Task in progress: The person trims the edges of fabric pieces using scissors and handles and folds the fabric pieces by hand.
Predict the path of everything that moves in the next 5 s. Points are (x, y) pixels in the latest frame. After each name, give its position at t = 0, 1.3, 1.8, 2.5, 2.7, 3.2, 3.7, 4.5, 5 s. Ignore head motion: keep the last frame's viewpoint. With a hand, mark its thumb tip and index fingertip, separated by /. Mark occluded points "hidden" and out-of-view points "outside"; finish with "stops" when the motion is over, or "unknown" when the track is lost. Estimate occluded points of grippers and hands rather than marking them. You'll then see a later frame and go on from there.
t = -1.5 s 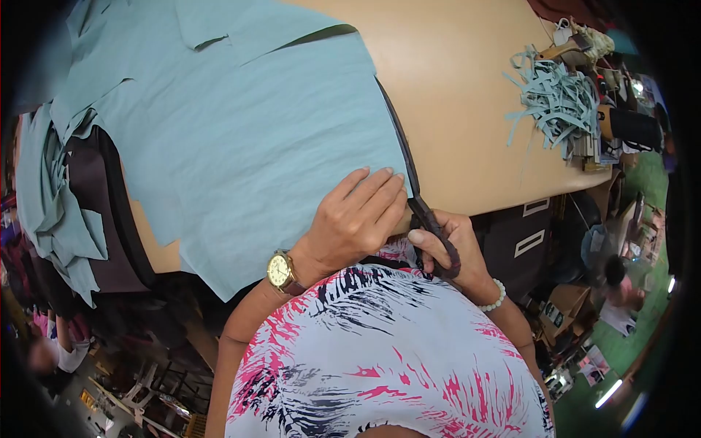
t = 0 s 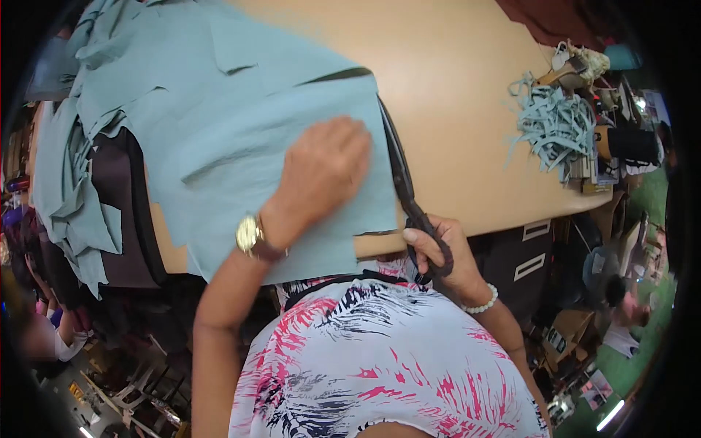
large dark scissors: (409, 203) (420, 207) (423, 204) (412, 196) (412, 199) (414, 207) (410, 200) stops
light blue fabric piece: (268, 164) (257, 149) (266, 140) (269, 146) (270, 148) (275, 153) (276, 150) (282, 136) (277, 130)
left hand: (359, 152)/(363, 133) (357, 144)/(334, 89) (359, 142)/(367, 126) unknown
right hand: (403, 231)/(406, 242) (423, 243)/(429, 251) (436, 252)/(439, 256) (430, 232)/(429, 246) (429, 234)/(429, 248) (423, 241)/(425, 250) (423, 237)/(422, 247) (412, 228)/(411, 241) (411, 230)/(414, 245)

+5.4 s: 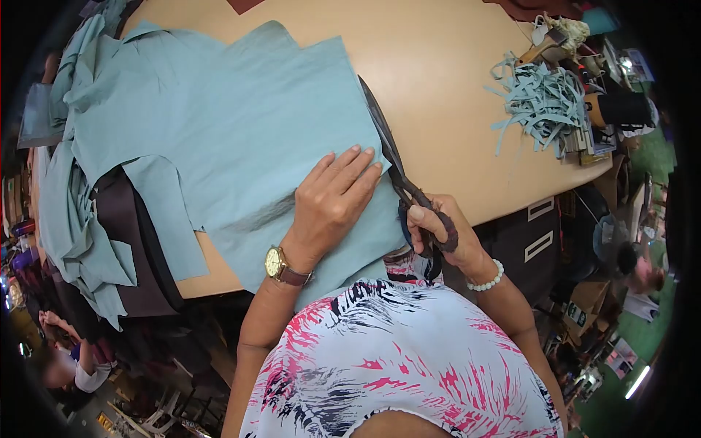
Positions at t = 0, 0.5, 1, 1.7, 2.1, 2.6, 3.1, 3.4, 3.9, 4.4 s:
large dark scissors: (400, 181) (400, 179) (400, 184) (401, 184) (396, 165) (408, 197) (394, 174) (393, 176) (396, 176) (396, 153)
light blue fabric piece: (263, 148) (264, 149) (266, 149) (270, 150) (264, 150) (258, 159) (267, 168) (268, 169) (261, 159) (250, 142)
right hand: (405, 206)/(410, 222) (402, 199)/(411, 220) (401, 206)/(416, 230) (399, 209)/(412, 228) (397, 188)/(408, 210) (405, 232)/(414, 237) (412, 195)/(404, 219) (411, 195)/(402, 219) (407, 209)/(403, 222) (411, 248)/(410, 218)

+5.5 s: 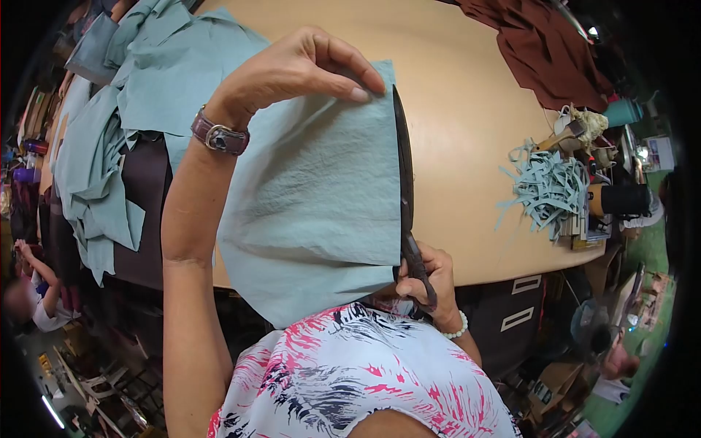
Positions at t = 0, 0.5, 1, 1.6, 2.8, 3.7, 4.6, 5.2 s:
large dark scissors: (407, 219) (406, 232) (403, 218) (402, 215) (444, 107) stops
light blue fabric piece: (307, 181) (310, 185) (311, 192) (315, 197) (297, 189) (275, 181) (296, 203) (303, 200)
thin light blue fabric strip: hidden hidden hidden hidden (394, 98) (539, 156) hidden hidden
left hand: (360, 101)/(375, 90) (359, 108)/(375, 95) (366, 131)/(382, 120) (370, 139)/(386, 126) (312, 142)/(328, 140) (389, 193)/(419, 181) (250, 222)/(225, 191) (253, 236)/(244, 199)
right hand: (389, 289)/(406, 274) (391, 302)/(402, 281) (383, 285)/(399, 264) (384, 286)/(398, 264) (436, 152)/(455, 144) (548, 143)/(547, 135) (516, 158)/(522, 141) (429, 232)/(432, 225)

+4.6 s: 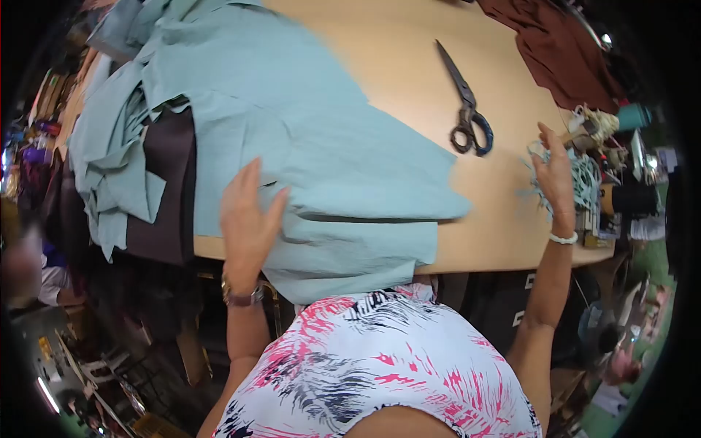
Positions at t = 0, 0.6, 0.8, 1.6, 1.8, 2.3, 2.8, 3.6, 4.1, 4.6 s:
light blue fabric piece: (329, 175) (340, 168) (377, 184) (236, 68) (226, 92) (221, 110) stops
light blue fabric piece: (109, 153) (109, 153) (109, 153) (109, 153) (109, 153) (109, 153) (116, 137) outside outside (284, 139)
left hand: (280, 192)/(257, 159) (288, 201)/(279, 165) (257, 232)/(231, 168) (168, 37)/(163, 6) (181, 47)/(160, 27) (150, 72)/(138, 67) (74, 134)/(72, 139) unknown
right hand: (536, 147)/(541, 132) (456, 211)/(459, 205) (597, 190)/(599, 166) (455, 176)/(455, 164) (426, 193)/(434, 178) (425, 192)/(427, 184) (418, 187)/(422, 176) unknown

